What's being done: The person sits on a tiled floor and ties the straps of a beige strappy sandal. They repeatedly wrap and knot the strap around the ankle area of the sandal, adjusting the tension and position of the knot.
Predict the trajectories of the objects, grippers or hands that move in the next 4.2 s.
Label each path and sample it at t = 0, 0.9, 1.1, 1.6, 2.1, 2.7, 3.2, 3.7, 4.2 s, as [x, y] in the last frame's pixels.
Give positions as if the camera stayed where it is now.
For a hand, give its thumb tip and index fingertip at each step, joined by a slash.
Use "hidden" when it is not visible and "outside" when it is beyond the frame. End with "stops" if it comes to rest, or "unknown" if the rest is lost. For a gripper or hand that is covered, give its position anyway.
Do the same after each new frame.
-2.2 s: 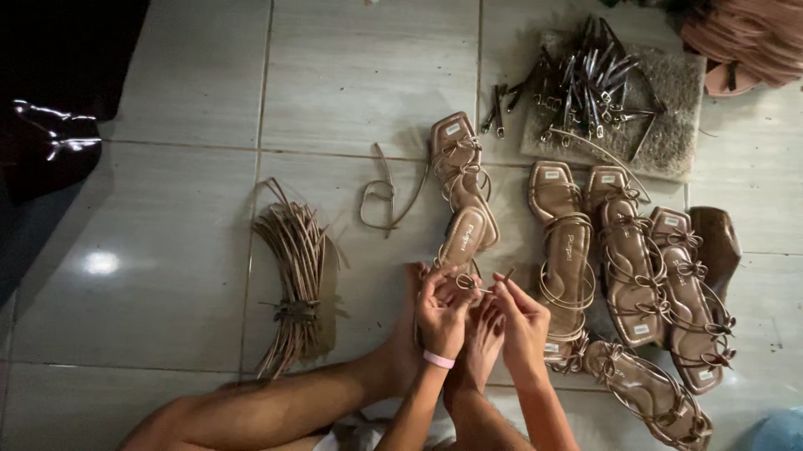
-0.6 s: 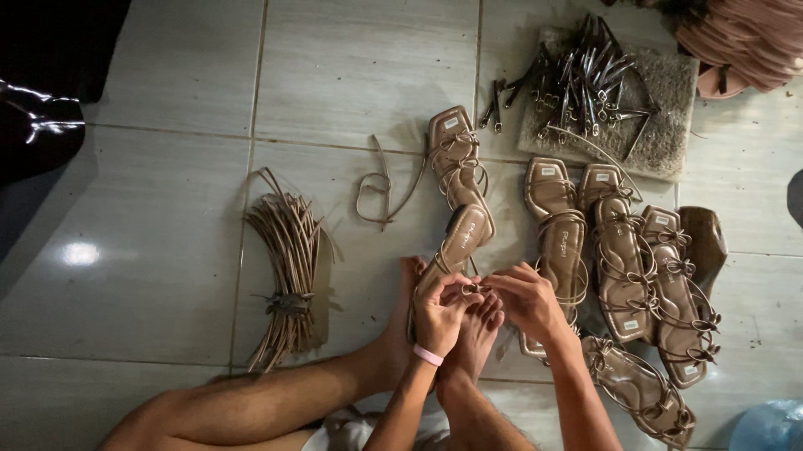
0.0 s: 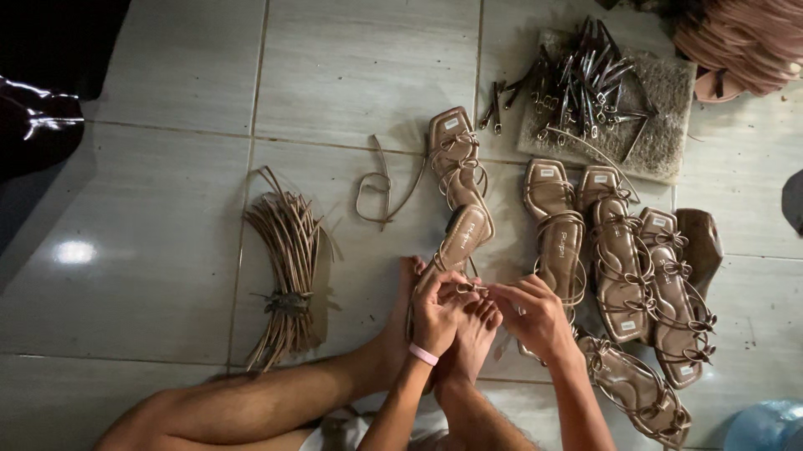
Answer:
beige strappy sandal: [450, 258] [450, 258] [452, 258] [453, 261] [457, 261] [458, 263] [457, 264] [455, 249] [461, 273]
left hand: [474, 293]/[466, 283] [474, 295]/[464, 294] [476, 297]/[474, 275] [472, 299]/[473, 265] [462, 294]/[462, 278] [465, 296]/[465, 278] [456, 295]/[456, 294] [451, 288]/[444, 264] [470, 303]/[466, 278]
right hand: [496, 301]/[493, 284] [488, 300]/[484, 286] [488, 297]/[488, 288] [488, 293]/[485, 287] [489, 294]/[487, 269] [487, 298]/[481, 286] [499, 268]/[477, 239] [469, 295]/[502, 265] [506, 314]/[495, 289]

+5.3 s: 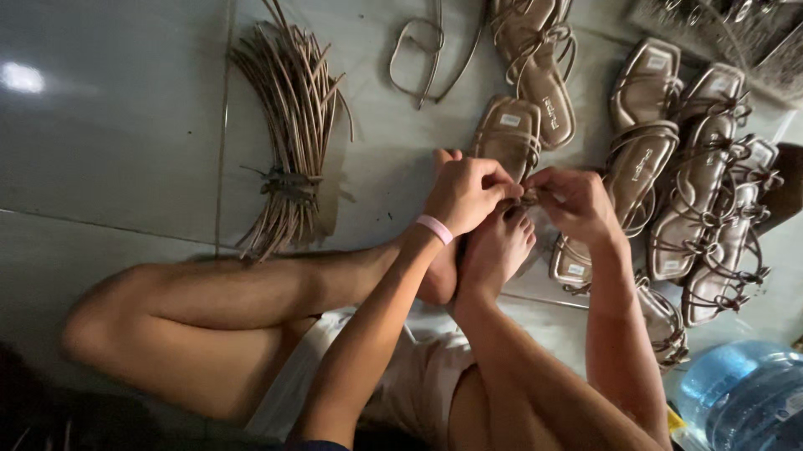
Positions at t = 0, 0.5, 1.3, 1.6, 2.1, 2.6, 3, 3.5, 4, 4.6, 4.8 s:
left hand: [518, 190]/[508, 190] [517, 182]/[506, 183] [518, 178]/[502, 180] [519, 178]/[502, 180] [505, 167]/[501, 169] [525, 181]/[506, 177] [514, 169]/[504, 169] [504, 158]/[498, 159] [511, 199]/[517, 169] [515, 187]/[518, 183] [521, 193]/[517, 189]
right hand: [538, 197]/[530, 189] [516, 196]/[521, 181] [527, 201]/[538, 178] [514, 193]/[518, 181] [514, 187]/[523, 181] [509, 200]/[515, 178] [512, 181]/[520, 178] [517, 179]/[520, 173] [523, 193]/[523, 184] [511, 192]/[515, 191] [526, 198]/[525, 200]

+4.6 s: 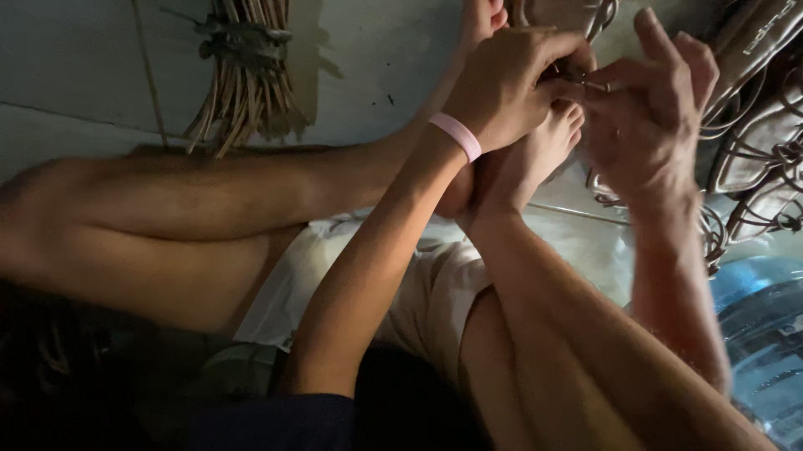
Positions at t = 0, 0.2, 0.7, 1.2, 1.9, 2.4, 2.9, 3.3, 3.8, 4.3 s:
beige strappy sandal: [558, 23] [553, 28] [558, 29] [553, 36] [550, 41] [554, 37] [549, 31] [555, 34] [558, 25] [554, 51]
left hand: [576, 83]/[582, 78] [584, 93]/[579, 87] [564, 101]/[575, 73] [573, 103]/[571, 91] [551, 104]/[564, 88] [555, 115]/[567, 101] [574, 121]/[584, 97] [580, 96]/[581, 87] [564, 99]/[572, 67] [543, 129]/[560, 77]
right hand: [568, 92]/[574, 89] [585, 101]/[584, 104] [582, 102]/[577, 86] [592, 111]/[562, 104] [565, 114]/[572, 108] [564, 136]/[563, 127] [584, 123]/[566, 120] [579, 121]/[573, 119] [576, 120]/[570, 113] [588, 115]/[588, 92]

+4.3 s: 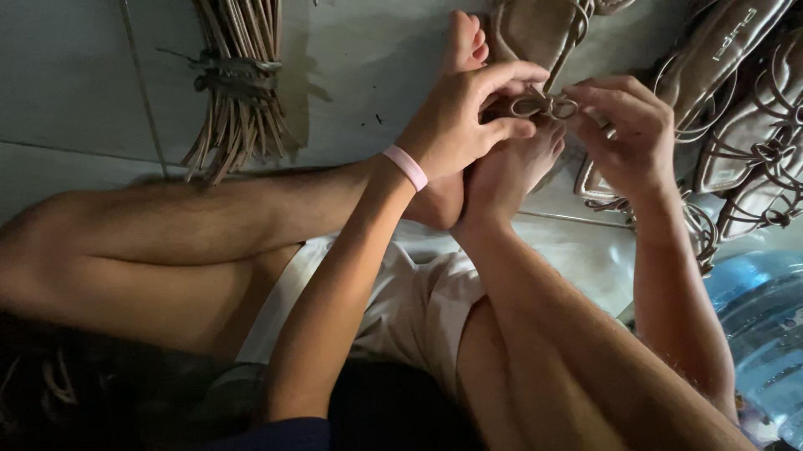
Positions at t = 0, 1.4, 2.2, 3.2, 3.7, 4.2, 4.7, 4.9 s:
left hand: [528, 130]/[541, 78] [555, 114]/[548, 86] [516, 118]/[548, 73] [543, 94]/[522, 91] [529, 83]/[513, 88] [554, 126]/[565, 99] [551, 121]/[557, 99] [548, 121]/[557, 95]
right hand: [574, 113]/[572, 91] [574, 87]/[569, 85] [573, 114]/[567, 124] [545, 136]/[569, 107] [539, 104]/[549, 89] [558, 125]/[565, 123] [562, 120]/[558, 120] [553, 132]/[554, 120]

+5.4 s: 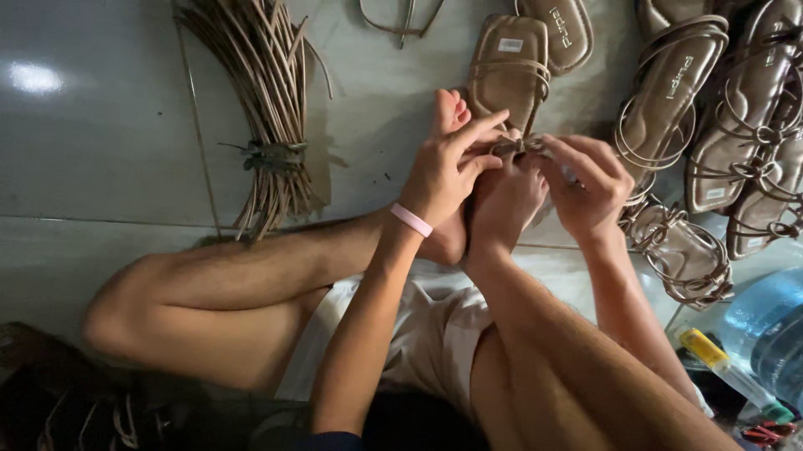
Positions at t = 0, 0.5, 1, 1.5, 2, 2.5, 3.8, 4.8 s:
beige strappy sandal: [504, 103] [507, 99] [512, 100] [509, 99] [510, 101] [513, 102] [524, 107] [545, 113]
left hand: [499, 161]/[508, 113] [512, 164]/[520, 118] [534, 168]/[525, 125] [536, 155]/[526, 130] [537, 155]/[530, 127] [509, 127]/[503, 96] [525, 138]/[507, 112] [281, 217]/[271, 208]
right hand: [542, 154]/[550, 136] [539, 159]/[546, 145] [541, 146]/[530, 134] [536, 134]/[531, 137] [536, 133]/[533, 138] [552, 123]/[538, 111] [559, 113]/[544, 114] [551, 155]/[567, 126]

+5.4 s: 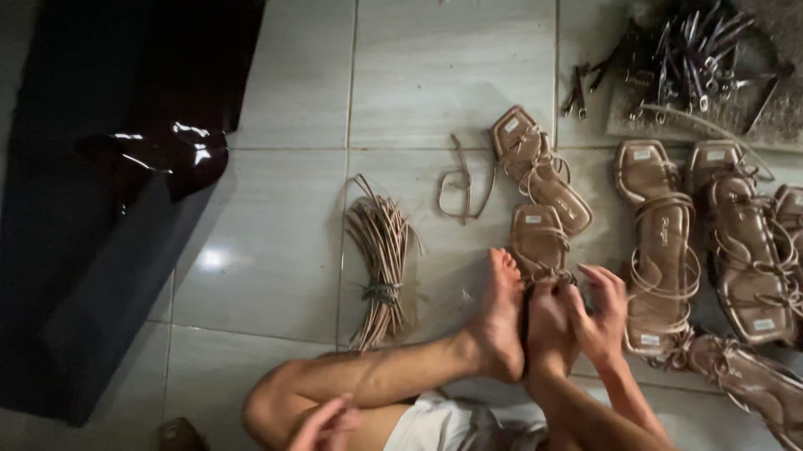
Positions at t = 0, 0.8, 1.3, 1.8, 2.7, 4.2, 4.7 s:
beige strappy sandal: [541, 257] [541, 257] [511, 280] [512, 279] [519, 275] stops
thin beige strap: [365, 378] [565, 257] [515, 211] [511, 210] [520, 222] [540, 307] [541, 298]
left hand: [344, 426]/[342, 398] [523, 318]/[510, 300] [489, 276]/[497, 252] [509, 283]/[520, 267] [521, 264]/[521, 256] [520, 251]/[511, 254] [519, 256]/[509, 260]
right hand: [570, 289]/[583, 268] [547, 292]/[545, 281] [521, 236]/[520, 222] [517, 238]/[515, 228] [527, 246]/[523, 234] [540, 313]/[537, 289] [546, 368]/[546, 360]

